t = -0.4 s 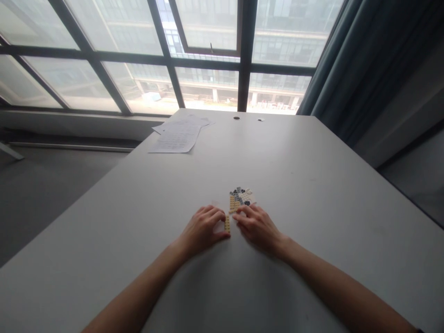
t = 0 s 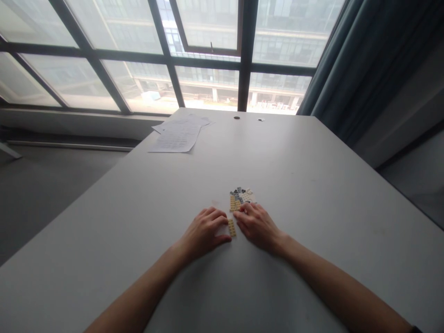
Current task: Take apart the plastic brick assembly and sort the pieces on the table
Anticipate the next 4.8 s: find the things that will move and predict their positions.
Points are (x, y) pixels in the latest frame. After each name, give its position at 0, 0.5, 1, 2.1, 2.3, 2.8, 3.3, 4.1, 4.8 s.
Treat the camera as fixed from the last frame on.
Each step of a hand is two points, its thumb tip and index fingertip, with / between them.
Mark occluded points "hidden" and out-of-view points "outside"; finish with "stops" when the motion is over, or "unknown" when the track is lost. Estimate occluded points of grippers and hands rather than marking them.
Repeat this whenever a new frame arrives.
long tan brick: hidden hidden hidden hidden hidden hidden hidden (233, 204) (238, 227)
right hand: (239, 220)/(234, 216) (246, 218)/(243, 216) (243, 209)/(240, 204) (235, 206)/(231, 198) (234, 206)/(231, 196) (236, 203)/(232, 196) (227, 205)/(231, 199) (230, 211)/(232, 197) (238, 237)/(234, 221)

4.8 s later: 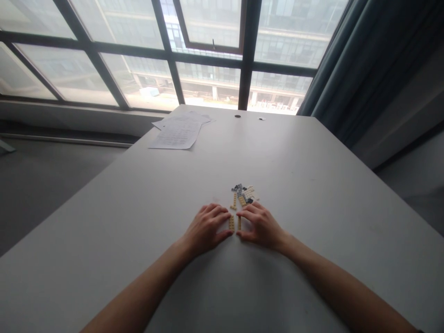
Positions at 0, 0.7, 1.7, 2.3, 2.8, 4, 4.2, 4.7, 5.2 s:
long tan brick: (234, 200) (234, 200) hidden (235, 198) (238, 200) (240, 223) stops
right hand: (239, 233)/(236, 217) (237, 232)/(234, 216) (236, 203)/(231, 198) (235, 204)/(230, 194) (238, 209)/(236, 194) (240, 231)/(235, 216) (239, 232)/(235, 217) (239, 232)/(235, 217) (249, 217)/(246, 208)

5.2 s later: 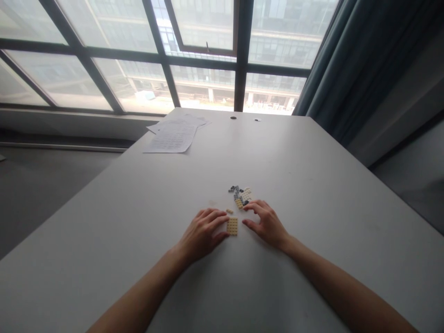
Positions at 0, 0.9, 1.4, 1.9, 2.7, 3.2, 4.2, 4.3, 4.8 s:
left hand: (227, 232)/(230, 220) (224, 227)/(227, 217) (225, 225)/(227, 213) (226, 223)/(225, 205) (226, 223)/(226, 205) (226, 224)/(225, 205) (222, 220)/(224, 205) (222, 220)/(224, 205) (240, 207)/(234, 198)
right hand: (246, 220)/(243, 211) (240, 207)/(237, 199) (249, 211)/(244, 202) (239, 208)/(234, 200) (249, 207)/(244, 202) (249, 208)/(245, 203) (259, 208)/(246, 203) (258, 209)/(246, 206) (255, 211)/(251, 207)

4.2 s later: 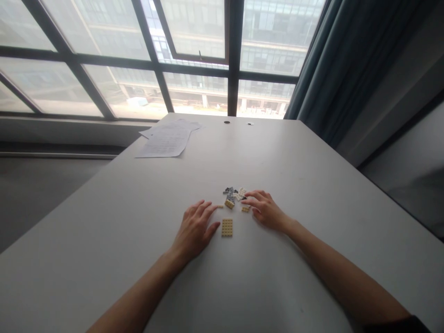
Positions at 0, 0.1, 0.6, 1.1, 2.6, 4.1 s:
wide tan brick: (230, 204) (230, 204) (229, 204) (224, 194) hidden (239, 223)
left hand: (216, 222)/(218, 207) (216, 222)/(218, 207) (234, 208)/(228, 199) (221, 199)/(223, 189) (224, 241)/(229, 220) (229, 262)/(236, 233)
right hand: (253, 209)/(241, 204) (253, 210)/(240, 207) (249, 211)/(246, 208) (251, 211)/(247, 207) (248, 214)/(245, 212) (241, 231)/(238, 219)

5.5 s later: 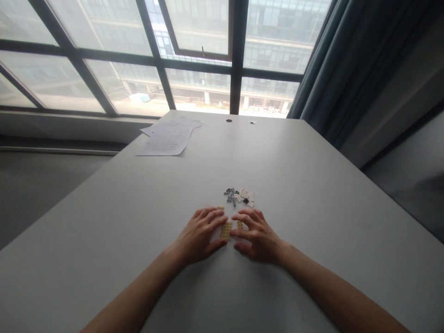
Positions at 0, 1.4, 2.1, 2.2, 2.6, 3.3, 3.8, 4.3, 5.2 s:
narrow gray brick: hidden (241, 196) (244, 198) (246, 200) (254, 205) (236, 225) (236, 226) (238, 229) (244, 226)
left hand: (225, 240)/(230, 221) (227, 242)/(228, 218) (226, 241)/(228, 219) (227, 241)/(228, 219) (226, 240)/(228, 219) (226, 240)/(228, 219) (233, 253)/(238, 228) (232, 251)/(238, 226) (228, 236)/(229, 223)
right hand: (236, 246)/(231, 236) (242, 208)/(239, 197) (243, 205)/(241, 195) (249, 204)/(246, 195) (258, 204)/(252, 199) (237, 232)/(232, 219) (243, 234)/(240, 221) (245, 233)/(242, 219) (243, 227)/(240, 222)

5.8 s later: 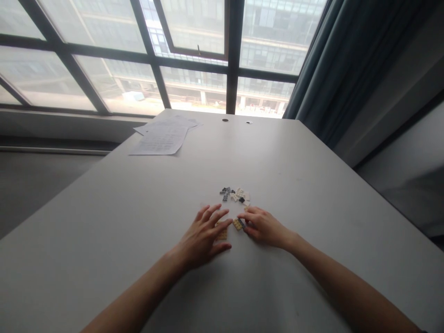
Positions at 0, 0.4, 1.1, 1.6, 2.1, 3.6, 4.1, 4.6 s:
left hand: (228, 245)/(234, 222) (229, 245)/(234, 222) (219, 228)/(220, 212) (210, 215)/(211, 207) (211, 216)/(212, 208) stops
right hand: (247, 228)/(237, 220) (244, 233)/(238, 223) (239, 235)/(236, 223) (238, 235)/(236, 223) (232, 208)/(232, 196) (246, 206)/(242, 200) (233, 196)/(228, 189) (232, 190)/(226, 188)

